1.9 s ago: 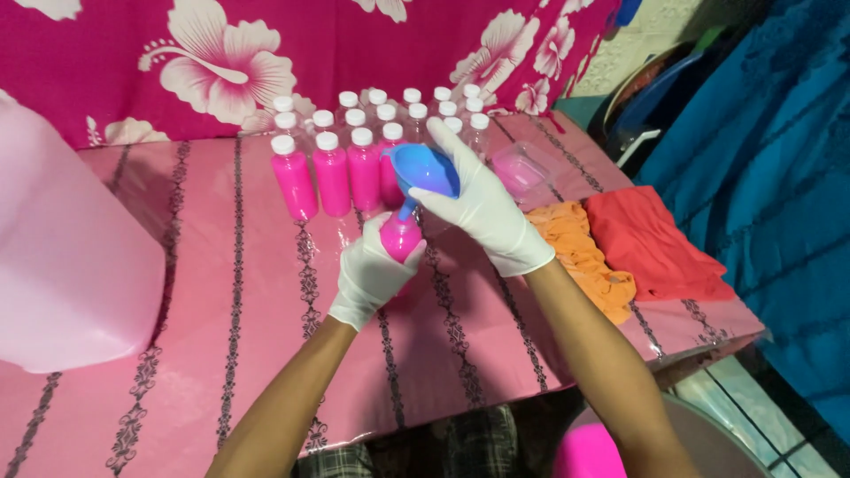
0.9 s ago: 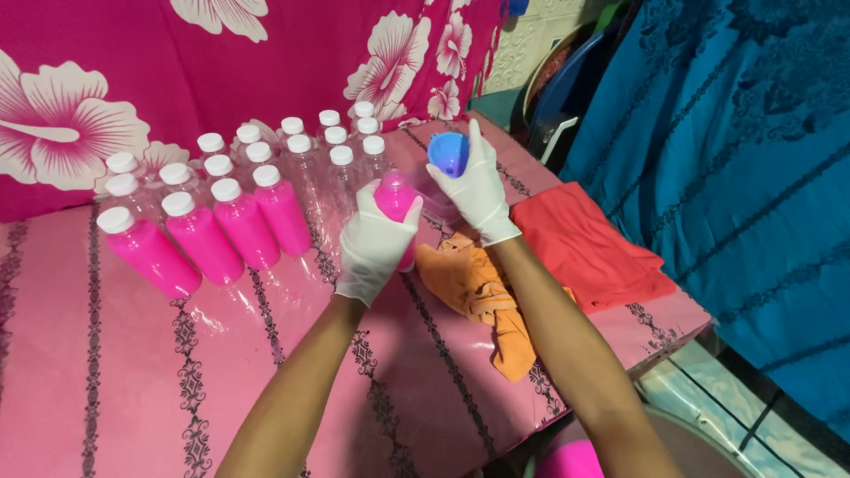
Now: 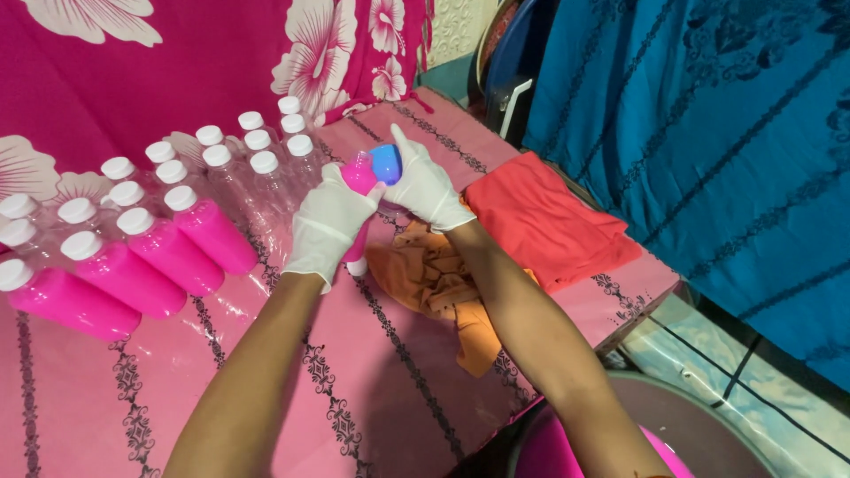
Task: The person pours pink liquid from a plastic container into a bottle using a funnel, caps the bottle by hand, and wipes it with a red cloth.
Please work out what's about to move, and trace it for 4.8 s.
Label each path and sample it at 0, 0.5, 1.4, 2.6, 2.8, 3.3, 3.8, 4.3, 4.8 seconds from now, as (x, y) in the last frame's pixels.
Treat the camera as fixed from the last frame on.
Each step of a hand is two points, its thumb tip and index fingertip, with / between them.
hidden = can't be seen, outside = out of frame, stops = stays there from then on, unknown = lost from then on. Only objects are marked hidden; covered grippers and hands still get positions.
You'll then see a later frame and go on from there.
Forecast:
bottle of pink liquid: (356, 199) (359, 204) (350, 204) (348, 202) (347, 202) (346, 208) (351, 206) (333, 212) (154, 364)
left hand: (381, 183)/(337, 175) (389, 186)/(347, 176) (381, 191)/(349, 178) (385, 189)/(353, 175) (389, 188)/(352, 173) (382, 190)/(342, 176) (385, 192)/(345, 175) (358, 197)/(316, 174) (188, 346)/(126, 331)
right hand: (370, 197)/(393, 124) (375, 195)/(393, 126) (364, 199)/(388, 129) (366, 203)/(390, 131) (368, 201)/(391, 129) (365, 197)/(397, 126) (366, 178)/(404, 123) (363, 197)/(394, 131) (366, 194)/(399, 127)

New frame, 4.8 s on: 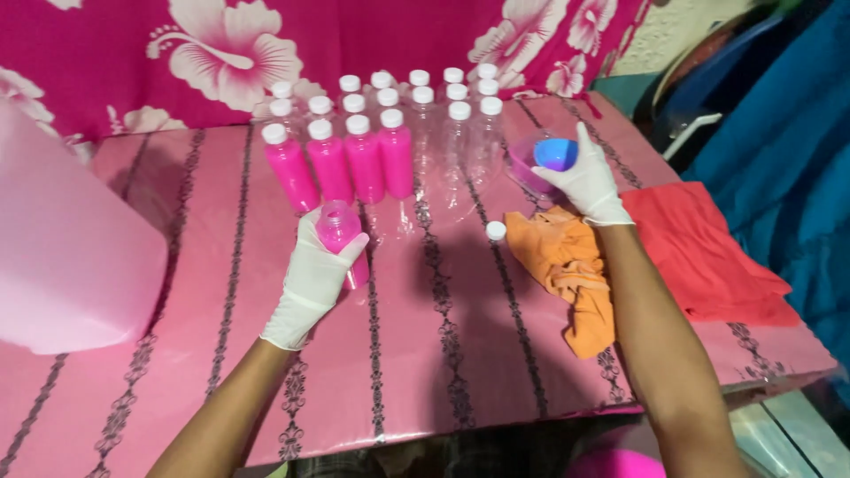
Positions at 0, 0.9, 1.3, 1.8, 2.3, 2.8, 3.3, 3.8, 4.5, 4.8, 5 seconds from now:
blue funnel: (555, 155) (557, 163) (558, 163) (560, 162) (560, 163) (560, 163) (561, 162) (563, 161) (553, 155) (531, 145) (525, 147)
bottle of pink liquid: (343, 242) (328, 261) (328, 261) (331, 259) (329, 261) (329, 262) (328, 263) (342, 269) (338, 267) stops
left hand: (371, 238)/(332, 211) (359, 260)/(315, 235) (363, 264)/(317, 237) (358, 261)/(320, 241) (353, 256)/(326, 236) (351, 262)/(321, 247) (353, 259)/(323, 249) (365, 267)/(335, 248) (362, 266)/(339, 253) stops
right hand: (531, 171)/(581, 123) (533, 178)/(581, 132) (536, 178)/(582, 132) (535, 179)/(583, 131) (537, 177)/(585, 131) (537, 178)/(584, 132) (538, 177)/(586, 132) (536, 177)/(587, 132) (529, 176)/(575, 125) (514, 171)/(556, 115) (507, 181)/(541, 120)

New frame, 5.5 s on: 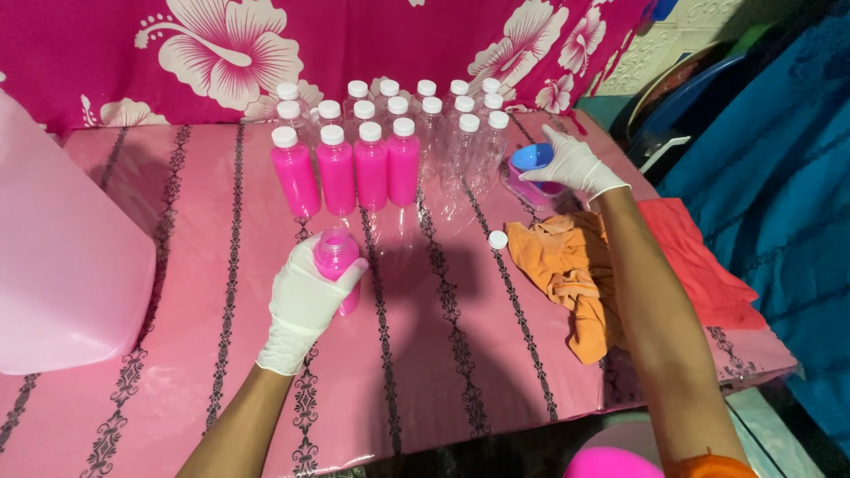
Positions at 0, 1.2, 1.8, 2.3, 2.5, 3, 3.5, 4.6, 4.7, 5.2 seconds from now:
bottle of pink liquid: (339, 266) (338, 268) (338, 278) (338, 279) (345, 275) (344, 280) (352, 274) (351, 281) stops
white bottle cap: (498, 239) (410, 233) (341, 250) (341, 250) (341, 249) (348, 250) (339, 256) stops
left hand: (367, 264)/(341, 249) (364, 264)/(338, 259) (362, 275)/(337, 268) (369, 271)/(343, 262) (359, 279)/(342, 272) (368, 272)/(338, 256) (382, 274)/(349, 253) (379, 279)/(353, 264) (395, 273)/(350, 244) (384, 282)/(345, 253)
right hand: (517, 180)/(542, 129) (408, 248)/(396, 213) (342, 263)/(324, 243) (333, 272)/(352, 251) (330, 270)/(346, 243) (347, 272)/(343, 246) (365, 280)/(312, 228) (334, 273)/(366, 258) (344, 254)/(361, 257) (315, 290)/(355, 264)

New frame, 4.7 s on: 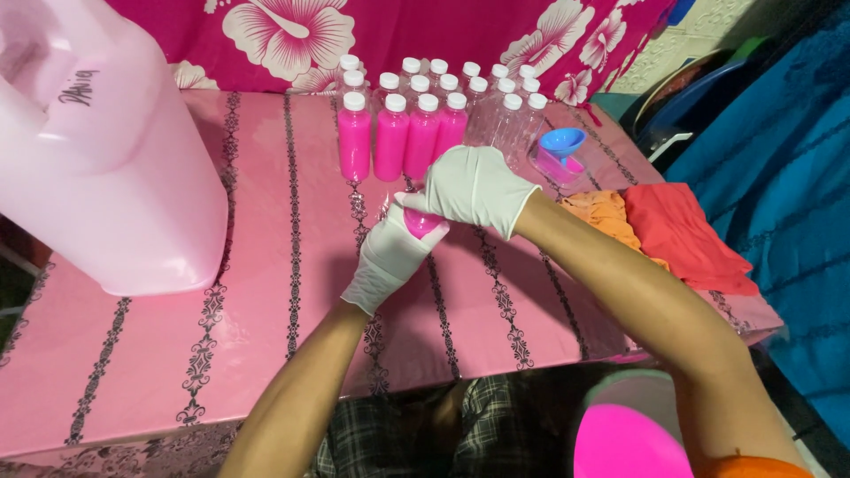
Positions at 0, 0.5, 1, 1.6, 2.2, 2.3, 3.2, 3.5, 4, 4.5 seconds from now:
bottle of pink liquid: (421, 228) (425, 231) (482, 183) (478, 152) (476, 140) stops
white bottle cap: (423, 202) (425, 200) hidden hidden hidden (487, 104) stops
orange cloth: (604, 219) (604, 219) (604, 219) (604, 219) (604, 219) (604, 219) (604, 219) (606, 224) (608, 233) (594, 246)
left hand: (461, 224)/(428, 194) (448, 234)/(417, 205) (394, 193)/(373, 174) (384, 190)/(373, 173) (379, 190)/(371, 173) (375, 191)/(368, 175) (362, 185)/(367, 176) (348, 184)/(352, 173) (356, 185)/(360, 175) (355, 182)/(361, 173)
right hand: (429, 199)/(442, 203) (408, 226)/(436, 209) (473, 163)/(496, 156) (466, 123)/(491, 106) (488, 55)/(524, 71) (565, 26)/(593, 28) (571, 263)/(600, 212) (569, 237)/(573, 231) (611, 222)/(624, 221) (657, 209)/(655, 213)

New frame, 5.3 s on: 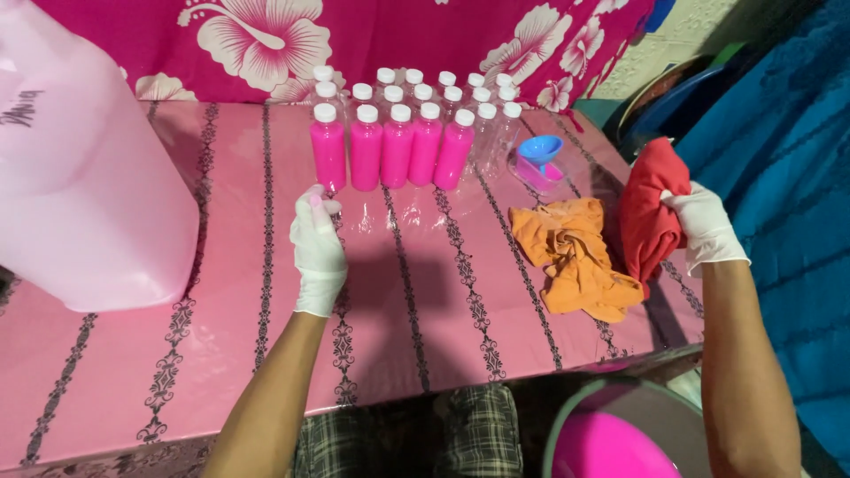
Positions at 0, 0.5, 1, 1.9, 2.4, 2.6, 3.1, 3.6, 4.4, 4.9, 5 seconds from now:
red cloth: (653, 210) (499, 206) (432, 236) (381, 249) (431, 331) (476, 268) (401, 334) (666, 268) (684, 263) stops
left hand: (310, 203)/(320, 188) (308, 198)/(315, 185) (315, 201)/(321, 189) (242, 200)/(257, 175) (214, 202)/(228, 182) (222, 199)/(236, 182) (216, 200)/(228, 184) (225, 204)/(245, 182) (274, 203)/(288, 187) (296, 200)/(307, 198) (299, 200)/(309, 198)
right hand: (659, 194)/(666, 181) (522, 186)/(536, 160) (419, 192)/(456, 177) (316, 274)/(326, 217) (410, 351)/(380, 329) (435, 276)/(430, 231) (351, 351)/(340, 329) (709, 250)/(713, 240) (643, 220)/(659, 198) (446, 214)/(446, 188) (448, 204)/(447, 189)

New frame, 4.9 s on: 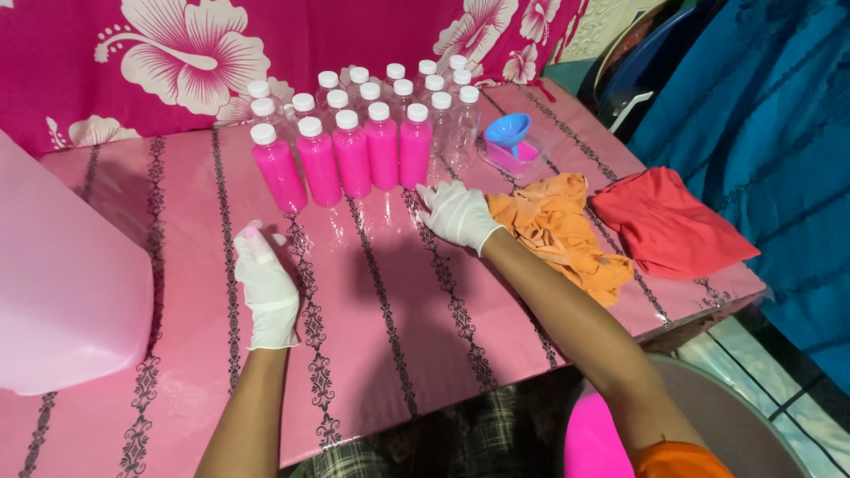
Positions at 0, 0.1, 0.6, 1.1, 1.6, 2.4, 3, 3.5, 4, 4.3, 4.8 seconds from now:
left hand: (249, 230)/(265, 224) (252, 230)/(268, 223) (260, 226)/(261, 221) (294, 181)/(253, 173) (321, 184)/(237, 169) (334, 132)/(307, 120) (317, 128)/(308, 122) (325, 121)/(306, 116) (380, 125)/(331, 94) (376, 134)/(346, 120) (355, 125)/(345, 108)
right hand: (419, 215)/(417, 187) (421, 203)/(418, 188) (423, 199)/(420, 183) (422, 198)/(418, 183) (415, 195)/(425, 184) (426, 192)/(427, 186) stops

